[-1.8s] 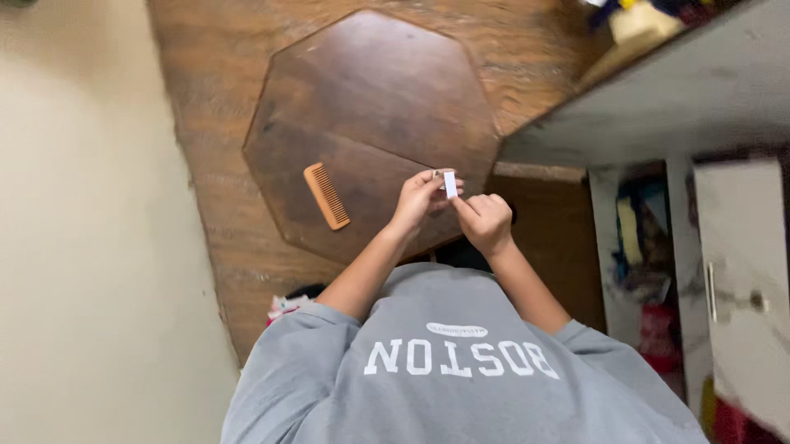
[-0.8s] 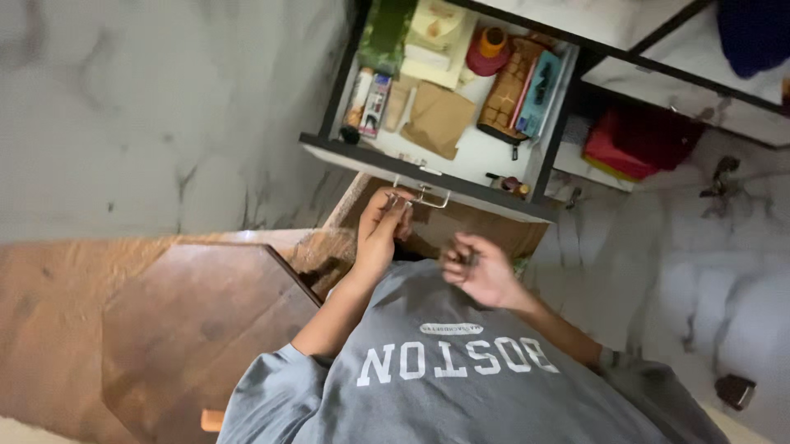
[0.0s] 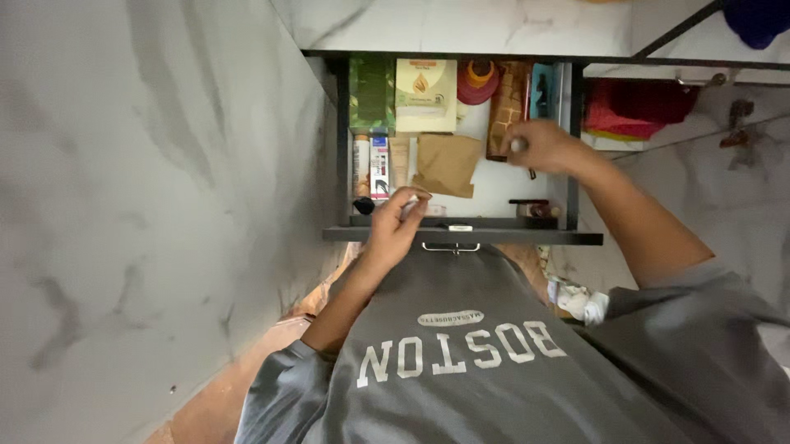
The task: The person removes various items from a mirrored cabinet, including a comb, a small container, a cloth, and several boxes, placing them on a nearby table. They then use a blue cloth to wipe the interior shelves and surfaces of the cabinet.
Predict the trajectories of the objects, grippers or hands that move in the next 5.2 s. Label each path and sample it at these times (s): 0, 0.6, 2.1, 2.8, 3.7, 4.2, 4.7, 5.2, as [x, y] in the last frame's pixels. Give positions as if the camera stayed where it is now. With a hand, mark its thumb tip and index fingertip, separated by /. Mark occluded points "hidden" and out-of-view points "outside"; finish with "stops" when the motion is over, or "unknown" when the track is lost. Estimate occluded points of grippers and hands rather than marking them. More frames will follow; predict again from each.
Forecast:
small white rectangular item: [412, 202] [411, 193] [414, 170] [412, 160] [519, 188] [501, 215] hidden hidden
silver coins: [517, 146] hidden [580, 153] stops
brown paper envelope: [446, 164] [446, 164] [464, 157] [458, 166] [515, 191] stops
left hand: [425, 202]/[428, 195] [422, 191]/[425, 185] [423, 171]/[429, 164] [421, 164]/[426, 163] [512, 188]/[507, 200] [498, 216]/[492, 220] [503, 215]/[492, 208] [520, 194]/[501, 182]
right hand: [510, 163]/[508, 154] [491, 131]/[487, 122] [495, 161]/[495, 144] [452, 192]/[442, 155] [527, 194]/[524, 174] [535, 207]/[535, 191] [572, 223]/[577, 212] [597, 198]/[602, 201]

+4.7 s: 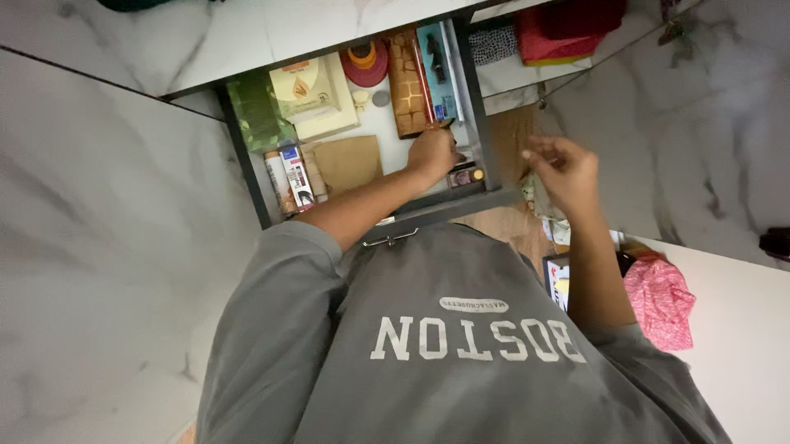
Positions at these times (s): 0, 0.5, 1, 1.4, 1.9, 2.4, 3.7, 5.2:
folded greenish banknotes: hidden hidden hidden outside outside [481, 12] [458, 56] [425, 114]
left hand: [462, 160]/[449, 155] [459, 138]/[438, 129] [447, 129]/[435, 114] [454, 107]/[448, 96] [461, 93]/[455, 79] [476, 12]/[480, 19] [457, 36]/[468, 32] [433, 93]/[442, 88]
right hand: [526, 155]/[532, 141] [547, 119]/[556, 121] outside outside outside outside [500, 5]/outside outside

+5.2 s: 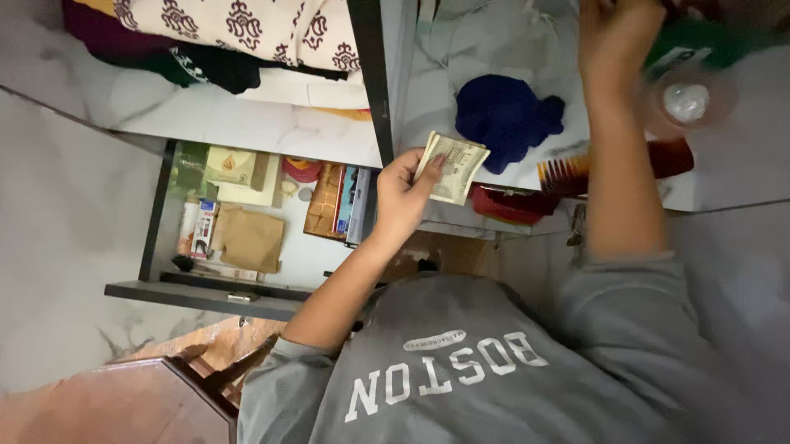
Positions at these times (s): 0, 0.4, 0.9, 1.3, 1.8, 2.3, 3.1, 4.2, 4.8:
dark-edged white drawer: [259, 222] [259, 222] [259, 222] [259, 222] [259, 222] [259, 222] [259, 222] [259, 222] [371, 275]
folded greenish banknotes: [452, 168] [380, 218] [354, 290] [317, 364] [333, 402] hidden hidden hidden hidden
folded purple banknotes: hidden [455, 214] [393, 270] [348, 326] [346, 335] [349, 323] [289, 230] [290, 253] [290, 253]
left hand: [439, 161]/[446, 159] [383, 208]/[391, 200] [374, 265]/[377, 263] [345, 321]/[346, 308] [334, 329]/[335, 318] [342, 318]/[330, 293] [252, 266]/[245, 249] [295, 322]/[292, 315] [322, 335]/[323, 335]
right hand: outside/[600, 0] [474, 209]/[491, 176] [403, 257]/[410, 223] [370, 323]/[355, 300] [361, 331]/[366, 300] [356, 320]/[369, 279] [302, 223]/[296, 199] [447, 290]/[449, 290] [431, 330]/[437, 335]

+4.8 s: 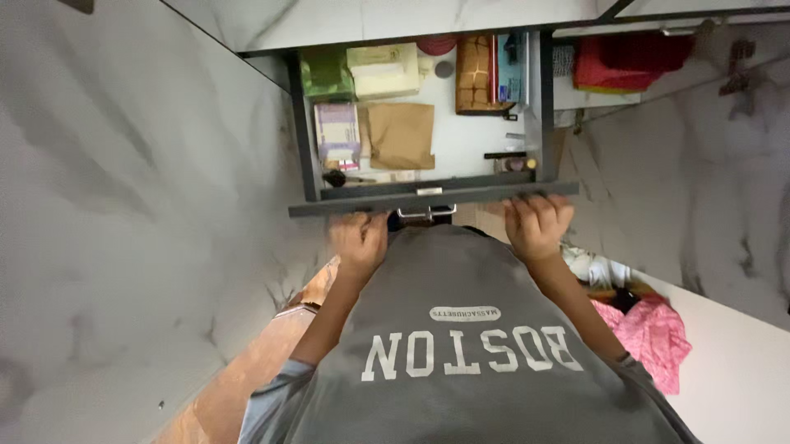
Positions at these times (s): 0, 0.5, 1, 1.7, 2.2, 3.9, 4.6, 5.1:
dark-edged white drawer: [426, 121] [382, 88] [387, 75] [305, 150] stops
small black tube: hidden hidden hidden hidden outside outside [678, 195] hidden
left hand: [384, 216]/[384, 215] [393, 146]/[362, 120] [392, 108]/[362, 72] [394, 171]/[353, 139] [459, 228]/[453, 198] [498, 226]/[535, 219] [535, 205]/[555, 178] [549, 203]/[577, 195]
right hand: [509, 200]/[517, 203] [453, 128]/[459, 102] [440, 112]/[443, 64] [456, 162]/[462, 125] [549, 180]/[565, 175] outside [665, 153]/[671, 154] unknown

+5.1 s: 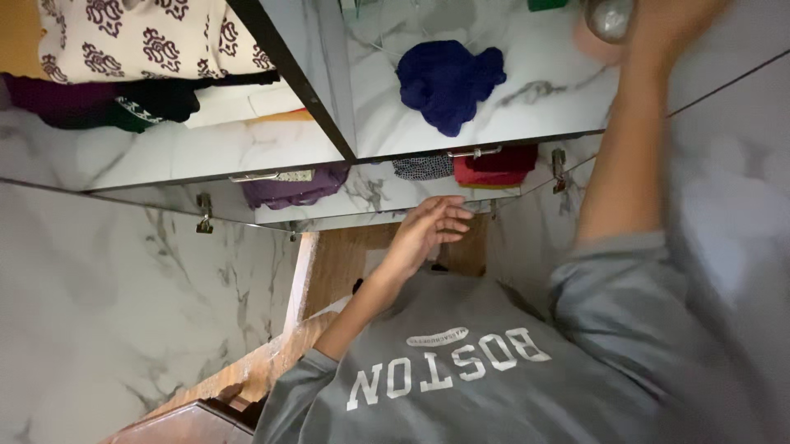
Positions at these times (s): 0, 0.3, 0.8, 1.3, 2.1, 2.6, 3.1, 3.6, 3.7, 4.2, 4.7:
round pink container with clear lid: [607, 25] [617, 22] [467, 199] outside outside outside outside outside outside outside outside
left hand: [441, 203]/[460, 200] [445, 203]/[462, 200] [414, 212]/[437, 205] [170, 395]/[189, 347] outside outside outside outside outside outside outside

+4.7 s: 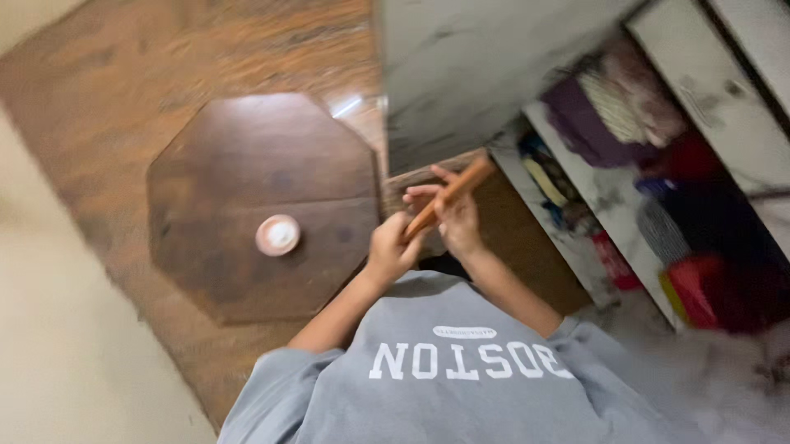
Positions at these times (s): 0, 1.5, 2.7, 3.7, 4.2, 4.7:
light wooden comb: [446, 197] [757, 280] outside [787, 159] [729, 184] [708, 191]
dark-edged white drawer: [710, 105] [693, 121] [735, 125] outside stops
left hand: [417, 234]/[409, 229] [658, 122]/[665, 117] [614, 180]/[619, 178] [738, 164]/[756, 150] [729, 170]/[743, 162] [750, 157]/[743, 150]
right hand: [442, 202]/[437, 174] [763, 278]/[749, 272] outside [782, 172]/[787, 157] [737, 191]/[727, 179] [716, 203]/[707, 191]

